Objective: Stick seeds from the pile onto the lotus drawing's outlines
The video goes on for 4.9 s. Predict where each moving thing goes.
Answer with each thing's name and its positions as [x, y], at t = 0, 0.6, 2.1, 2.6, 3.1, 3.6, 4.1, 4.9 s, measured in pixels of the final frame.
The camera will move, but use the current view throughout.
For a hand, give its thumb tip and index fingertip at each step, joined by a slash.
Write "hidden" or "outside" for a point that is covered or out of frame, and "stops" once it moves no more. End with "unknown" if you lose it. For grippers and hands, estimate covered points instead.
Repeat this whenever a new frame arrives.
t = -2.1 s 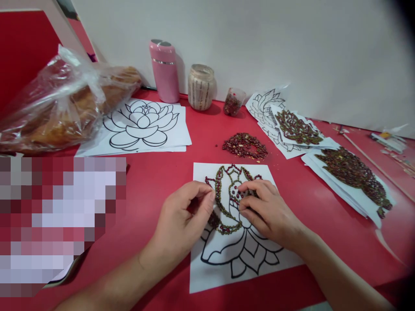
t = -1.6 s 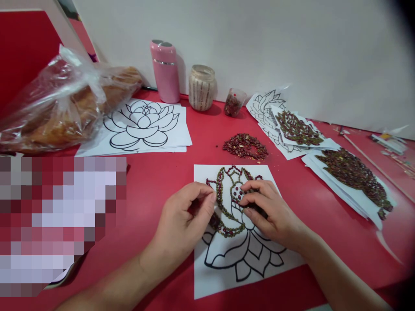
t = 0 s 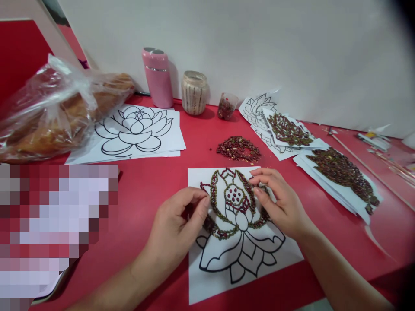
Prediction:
small seed: hidden [253, 147] [241, 190] [236, 203] [231, 206] hidden hidden hidden
right hand: [259, 190]/[251, 184] [255, 150]/[253, 150] [248, 193]/[246, 195] [241, 204]/[240, 209] [237, 206]/[237, 213] [243, 201]/[234, 203] [238, 207]/[236, 202] [238, 208]/[234, 203]

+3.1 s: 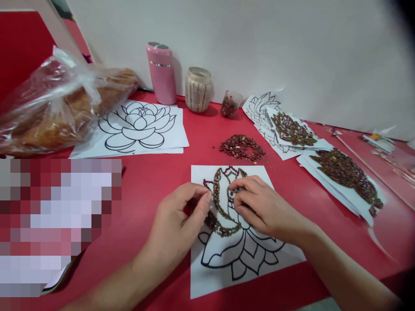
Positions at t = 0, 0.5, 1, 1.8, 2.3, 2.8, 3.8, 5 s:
small seed: hidden hidden hidden hidden hidden hidden [257, 148] [272, 180]
left hand: [210, 195]/[213, 202] [210, 197]/[213, 205] [213, 199]/[214, 207] [213, 200]/[214, 208] [212, 200]/[213, 207] [212, 198]/[212, 205] [211, 207]/[217, 209] [198, 189]/[201, 195]
right hand: [240, 204]/[240, 211] [246, 200]/[238, 201] [241, 205]/[239, 200] [241, 206]/[237, 201] [252, 190]/[249, 185] [282, 198]/[275, 182] [260, 150]/[257, 151] [275, 183]/[274, 184]

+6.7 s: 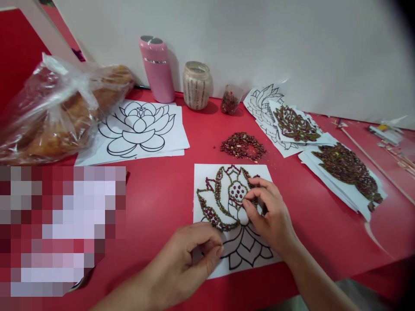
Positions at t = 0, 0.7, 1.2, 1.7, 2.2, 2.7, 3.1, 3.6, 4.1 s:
small seed: hidden hidden hidden [248, 142] [266, 172] [267, 173] [249, 193] [234, 202] [233, 202]
left hand: [221, 245]/[216, 261] [221, 247]/[214, 263] [222, 253]/[219, 269] [220, 263]/[229, 276] [225, 269]/[235, 282] [198, 249]/[209, 252] [203, 175]/[203, 181] [205, 184]/[204, 188] [205, 184]/[205, 189]
right hand: [248, 203]/[247, 199] [252, 198]/[251, 188] [254, 146]/[252, 145] [250, 142]/[250, 146] [269, 176]/[267, 177] [270, 176]/[268, 177] [253, 195]/[251, 198] [240, 203]/[239, 207] [239, 203]/[238, 205]

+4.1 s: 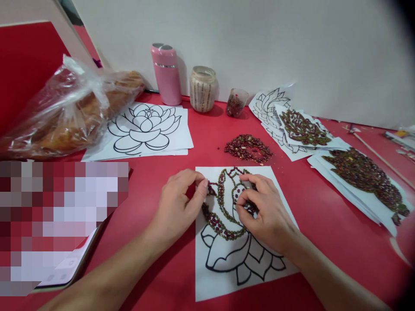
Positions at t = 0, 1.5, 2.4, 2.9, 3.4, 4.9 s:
small seed: hidden hidden [256, 144] [264, 156] [240, 204] hidden
left hand: [207, 182]/[207, 188] [208, 186]/[209, 191] [201, 174]/[202, 179] [203, 172]/[204, 178] [207, 175]/[207, 181] [207, 175]/[207, 181]
right hand: [243, 205]/[242, 208] [264, 185]/[260, 178] [259, 145]/[257, 149] [267, 158]/[265, 160] [246, 207]/[245, 212] [241, 206]/[239, 197]

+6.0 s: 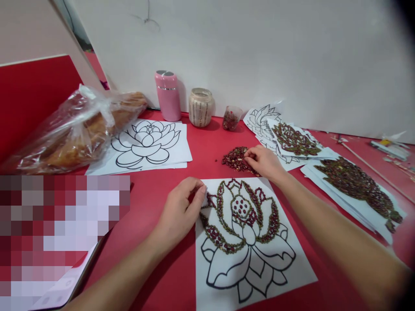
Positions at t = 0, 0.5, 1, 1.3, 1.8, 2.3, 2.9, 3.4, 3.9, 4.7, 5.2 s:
small seed: [244, 156] [252, 156] [238, 215] [237, 220] [240, 215] hidden hidden hidden hidden hidden hidden
small seed: hidden hidden hidden hidden hidden hidden hidden hidden hidden [250, 155] [264, 149]
right hand: [248, 158]/[246, 159] [255, 158]/[253, 160] [245, 218]/[242, 222] [245, 221]/[240, 225] [247, 219]/[244, 217] [242, 222]/[240, 214] [243, 219]/[239, 213] [275, 202]/[270, 187] [288, 223]/[282, 206] [254, 156]/[252, 158] [265, 151]/[263, 154]

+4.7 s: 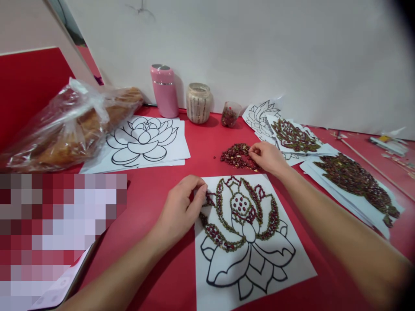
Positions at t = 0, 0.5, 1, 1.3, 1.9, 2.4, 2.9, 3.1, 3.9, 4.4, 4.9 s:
small seed: [249, 152] [263, 145] [237, 212] [233, 217] [240, 205] hidden hidden hidden hidden hidden hidden
left hand: [207, 187]/[208, 193] [208, 187]/[207, 193] [208, 188]/[208, 194] [207, 188]/[208, 193] [207, 188]/[207, 194] [208, 188]/[208, 193] [208, 189]/[209, 191] [210, 191]/[213, 191] [208, 186]/[215, 191] [201, 181]/[205, 176] [209, 183]/[212, 177]
right hand: [252, 153]/[251, 155] [264, 147]/[262, 151] [244, 214]/[241, 218] [240, 217]/[237, 221] [245, 210]/[241, 206] [237, 214]/[231, 202] [251, 197]/[246, 189] [256, 192]/[248, 182] [214, 186]/[210, 187] [249, 177]/[249, 181] [246, 196]/[246, 198]

